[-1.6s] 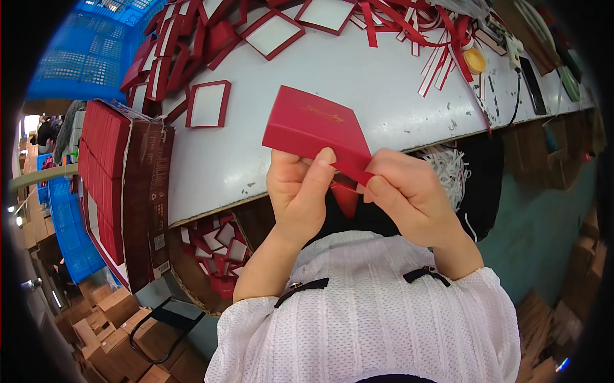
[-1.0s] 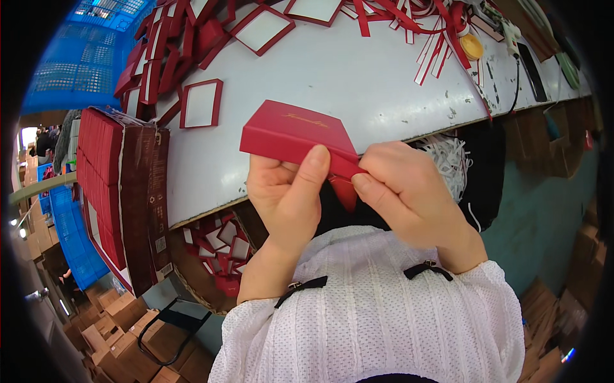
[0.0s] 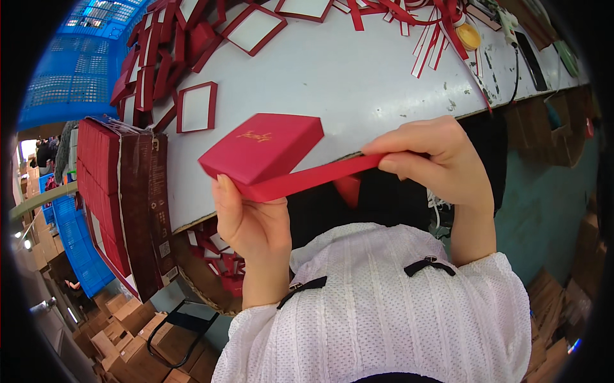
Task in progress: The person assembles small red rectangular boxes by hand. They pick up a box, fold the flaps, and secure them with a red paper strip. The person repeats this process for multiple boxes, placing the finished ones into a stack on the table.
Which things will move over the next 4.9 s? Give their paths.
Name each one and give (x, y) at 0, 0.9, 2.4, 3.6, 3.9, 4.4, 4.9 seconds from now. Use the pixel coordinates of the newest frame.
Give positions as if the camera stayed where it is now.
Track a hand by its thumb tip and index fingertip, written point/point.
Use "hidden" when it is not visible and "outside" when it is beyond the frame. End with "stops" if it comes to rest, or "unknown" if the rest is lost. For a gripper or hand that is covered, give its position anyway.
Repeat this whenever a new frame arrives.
red jewelry box lid: (261, 151) (299, 128) (310, 130) (338, 167) (328, 158) (334, 155) (300, 181)
red adhesive strip: (312, 177) (330, 168) (328, 152) (369, 171) (355, 159) (334, 155) (305, 200)
left hand: (215, 184)/(219, 155) (259, 150)/(278, 119) (247, 145)/(276, 123) (303, 141)/(339, 125) (292, 146)/(325, 133) (345, 157)/(323, 124) (267, 201)/(269, 202)
right hand: (388, 164)/(375, 152) (372, 154)/(363, 137) (380, 129)/(377, 112) (379, 152)/(407, 91) (375, 155)/(368, 149) (354, 139)/(351, 150) (454, 74)/(456, 73)

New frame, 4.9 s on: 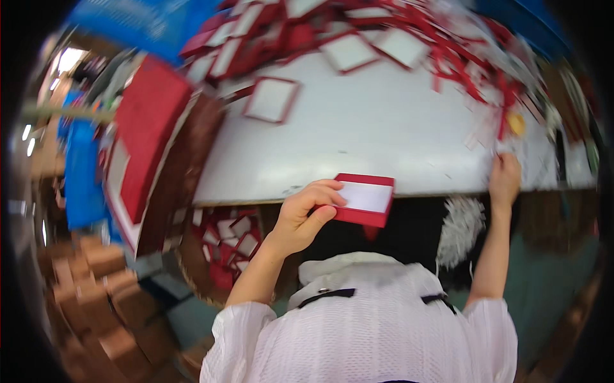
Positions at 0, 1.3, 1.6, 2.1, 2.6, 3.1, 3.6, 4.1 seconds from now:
red adhesive strip: hidden (385, 188) (399, 189) (399, 196) (404, 197) (377, 200) (347, 209) (453, 254)
white backing paper strip: hidden (377, 183) (396, 188) (398, 194) (404, 196) (459, 210) hidden hidden
left hand: (327, 205)/(329, 207) (375, 195)/(380, 194) (391, 186)/(399, 191) (399, 203)/(405, 210) (405, 205)/(409, 211) (314, 194)/(325, 197) (335, 204)/(331, 220) (291, 103)/(280, 94)
right hand: (498, 156)/(500, 156) (415, 207)/(410, 193) (412, 212)/(421, 192) (405, 216)/(414, 213) (413, 217)/(418, 211) (492, 219)/(489, 214) (489, 211)/(500, 203) (536, 237)/(506, 237)

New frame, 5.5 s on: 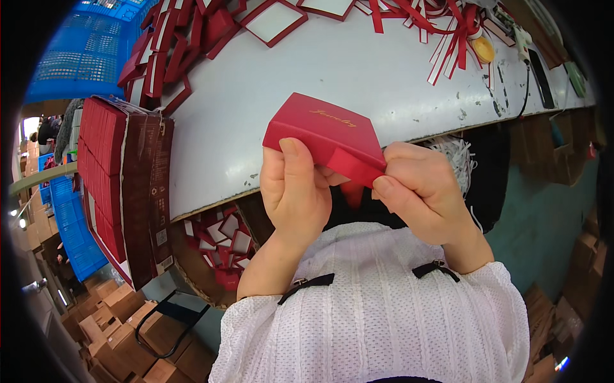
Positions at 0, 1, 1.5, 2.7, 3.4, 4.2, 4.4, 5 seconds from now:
red jewelry box lid: (324, 134) (325, 143) (309, 132) (295, 117) (341, 129) (353, 150) stops
red adhesive strip: (357, 168) (361, 176) (349, 161) (342, 140) (345, 133) (362, 150) (363, 151) (361, 155)
left hand: (278, 146)/(312, 124) (320, 163)/(323, 134) (309, 147)/(304, 125) (242, 125)/(272, 104) (371, 218)/(366, 169) (339, 147)/(335, 145) (363, 162)/(342, 153) (359, 159)/(341, 153)
right hand: (376, 186)/(396, 197) (378, 193)/(400, 202) (375, 165)/(388, 180) (399, 140)/(391, 125) (394, 125)/(388, 116) (379, 146)/(371, 137) (382, 146)/(372, 139) (377, 149)/(368, 144)

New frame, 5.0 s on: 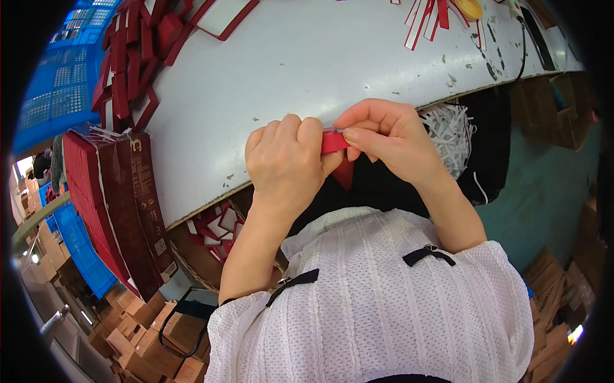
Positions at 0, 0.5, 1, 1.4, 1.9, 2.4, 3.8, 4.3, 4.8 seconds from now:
red jewelry box lid: (327, 140) (318, 147) (298, 158) (298, 158) (259, 156) (233, 166) (276, 152) (273, 154) (289, 133)
red adhesive strip: (333, 143) (325, 158) (311, 161) (307, 163) (262, 159) (244, 170) (292, 167) (285, 158) (292, 134)
left hand: (334, 145)/(309, 144) (320, 142)/(301, 139) (313, 156)/(275, 151) (313, 163)/(272, 149) (265, 159)/(205, 141) (201, 170)/(198, 141) (277, 151)/(254, 146) (277, 156)/(244, 151) (321, 163)/(270, 130)
right hand: (350, 134)/(338, 129) (350, 151)/(347, 146) (355, 131)/(348, 125) (350, 133)/(344, 127) (308, 140)/(304, 140) (266, 162)/(264, 161) (300, 168)/(311, 121) (264, 198)/(283, 126) (283, 119)/(276, 119)

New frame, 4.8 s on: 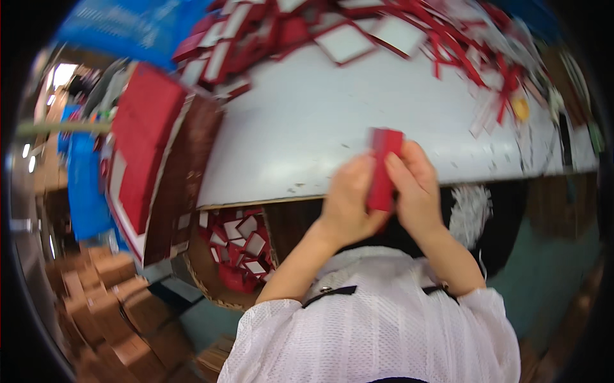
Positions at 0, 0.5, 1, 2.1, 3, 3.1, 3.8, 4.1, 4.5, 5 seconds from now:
red jewelry box lid: (384, 168) (277, 204) hidden hidden hidden hidden hidden hidden hidden hidden
red adhesive strip: (386, 169) (281, 219) hidden hidden hidden hidden hidden hidden hidden hidden
red adhesive strip: hidden hidden hidden (417, 94) (398, 162) (394, 166) (381, 162) (325, 214) (417, 191) (503, 227)
white backing paper strip: hidden hidden hidden hidden (398, 161) (394, 165) (462, 181) (495, 212) hidden hidden
left hand: (388, 200)/(372, 160) (238, 204)/(257, 204) (120, 182)/(128, 176) (397, 143)/(406, 140) (396, 166)/(400, 168) (395, 170)/(398, 177) (326, 158)/(332, 150) (230, 163)/(233, 161) (413, 197)/(421, 197) (340, 65)/(331, 57)
right hand: (390, 156)/(382, 153) (382, 173)/(370, 152) (382, 179)/(376, 174) (409, 158)/(416, 154) (411, 186)/(418, 181) (405, 190)/(412, 187) (490, 192)/(487, 187) (487, 208)/(491, 208) (428, 206)/(439, 193) (508, 226)/(488, 237)

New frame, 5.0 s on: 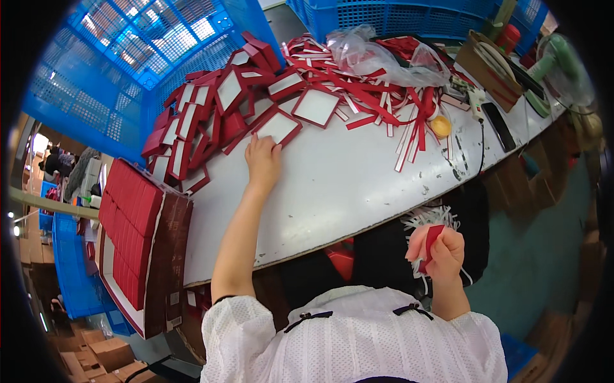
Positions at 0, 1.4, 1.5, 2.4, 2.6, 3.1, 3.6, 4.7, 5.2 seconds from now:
red jewelry box lid: (277, 130) (338, 221) (339, 222) (329, 213) (334, 220) (344, 228) (347, 235) (310, 233) (317, 229)
red adhesive strip: (432, 239) (354, 240) (354, 242) (353, 229) (348, 233) (345, 228) (351, 240) (313, 233) (329, 240)
left hand: (279, 145)/(271, 139) (313, 225)/(332, 210) (303, 228)/(331, 214) (283, 219)/(298, 210) (281, 221)/(296, 210) (368, 263)/(361, 253) (335, 232)/(339, 221) (308, 230)/(293, 214) (312, 232)/(309, 224)
right hand: (434, 237)/(422, 252) (374, 246)/(377, 251) (374, 248)/(379, 254) (390, 219)/(385, 208) (386, 216)/(379, 207) (376, 221)/(370, 215) (368, 238)/(364, 230) (343, 227)/(338, 226) (361, 229)/(356, 223)

